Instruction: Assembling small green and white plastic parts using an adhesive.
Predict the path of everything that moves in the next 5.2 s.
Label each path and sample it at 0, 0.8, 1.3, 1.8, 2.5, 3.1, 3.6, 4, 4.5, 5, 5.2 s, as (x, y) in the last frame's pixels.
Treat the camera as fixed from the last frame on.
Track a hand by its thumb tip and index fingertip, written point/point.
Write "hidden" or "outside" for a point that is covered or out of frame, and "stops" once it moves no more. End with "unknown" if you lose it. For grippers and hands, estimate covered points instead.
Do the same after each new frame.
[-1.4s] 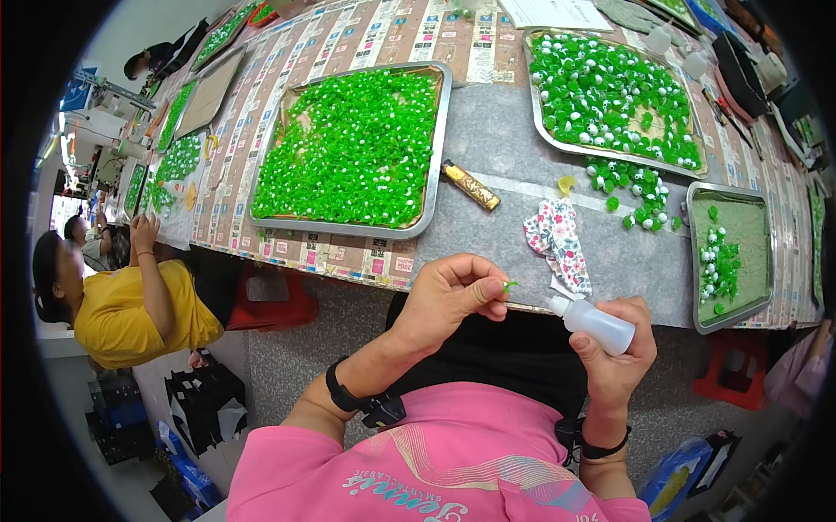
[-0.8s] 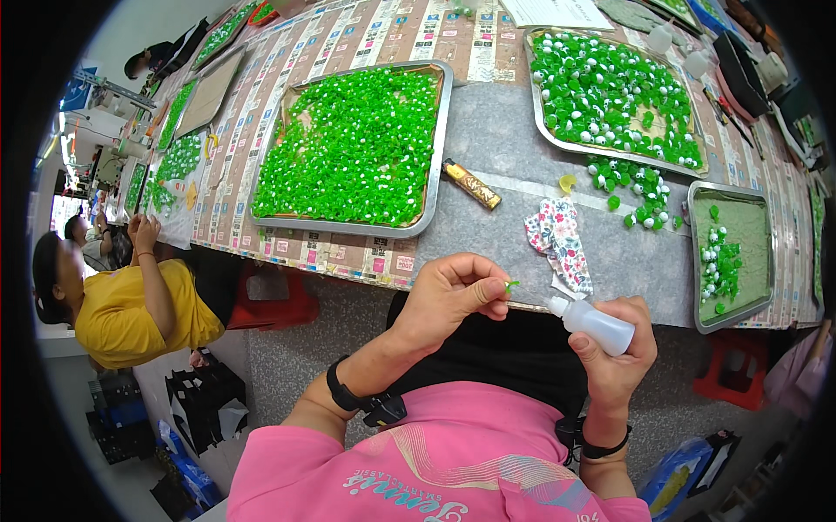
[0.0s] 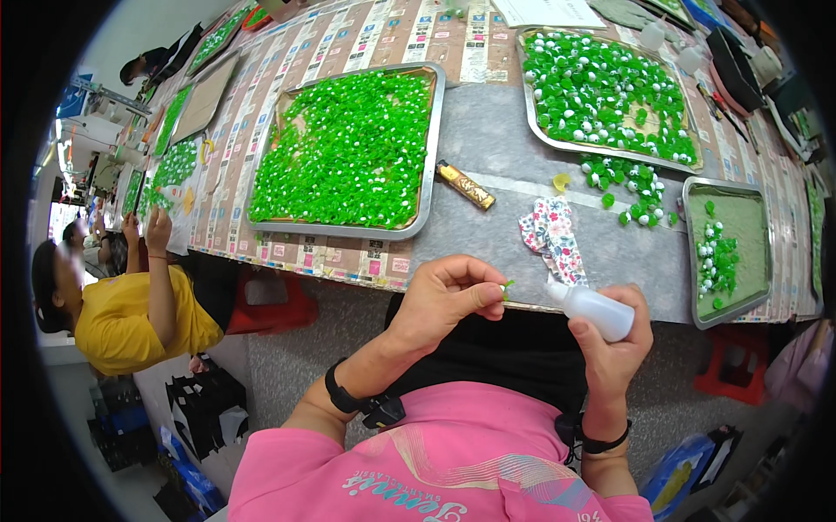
white plastic glue bottle: (596, 312) (521, 247) stops
small green plastic toy body: (506, 287) (490, 295) (500, 304) (521, 308) (523, 314) (523, 318) (528, 321) (532, 324) stops
green and white toy head: (607, 201) (607, 201) (610, 213) (546, 303) (533, 314) (530, 322) (543, 316) (542, 319) (541, 312) (533, 309) (533, 313)
left hand: (497, 286)/(500, 283) (483, 292)/(485, 284) (492, 301)/(494, 294) (510, 305)/(514, 300) (514, 312)/(518, 303) (516, 322)/(518, 316) (527, 325)/(529, 316) (530, 323)/(536, 312) (532, 319)/(540, 298) (520, 315)/(531, 296) (524, 320)/(533, 299)
right hand: (566, 320)/(596, 300) (585, 239)/(598, 215) (605, 228)/(609, 207) (552, 315)/(553, 293) (540, 327)/(545, 306) (540, 335)/(541, 327) (544, 331)/(550, 311) (544, 333)/(552, 318) (550, 318)/(554, 291) (547, 318)/(548, 294) (549, 319)/(548, 300)

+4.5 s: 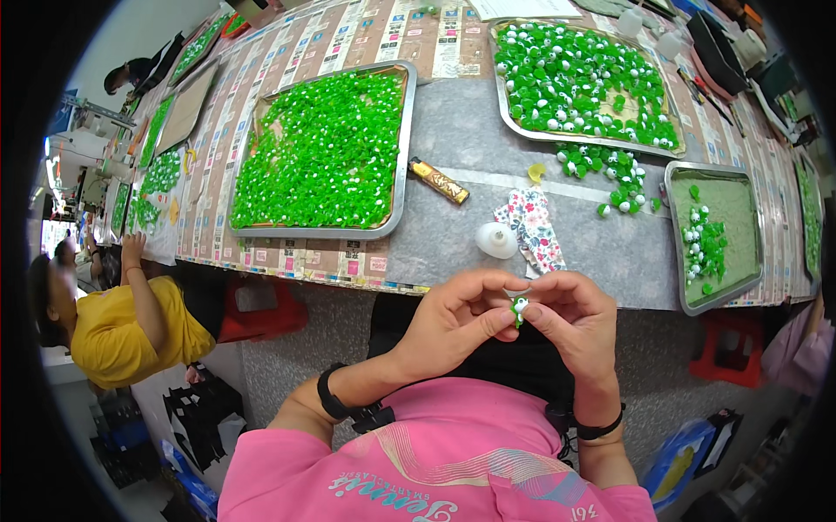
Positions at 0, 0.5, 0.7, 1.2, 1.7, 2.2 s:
left hand: (510, 313)/(518, 291) (498, 309)/(509, 289) (502, 314)/(511, 293) (510, 314)/(518, 287) (513, 319)/(512, 298) (385, 215)/(380, 200)
right hand: (529, 311)/(532, 284) (526, 312)/(526, 288) (528, 313)/(527, 293) (529, 309)/(527, 286) (527, 315)/(515, 284) (702, 256)/(714, 243)

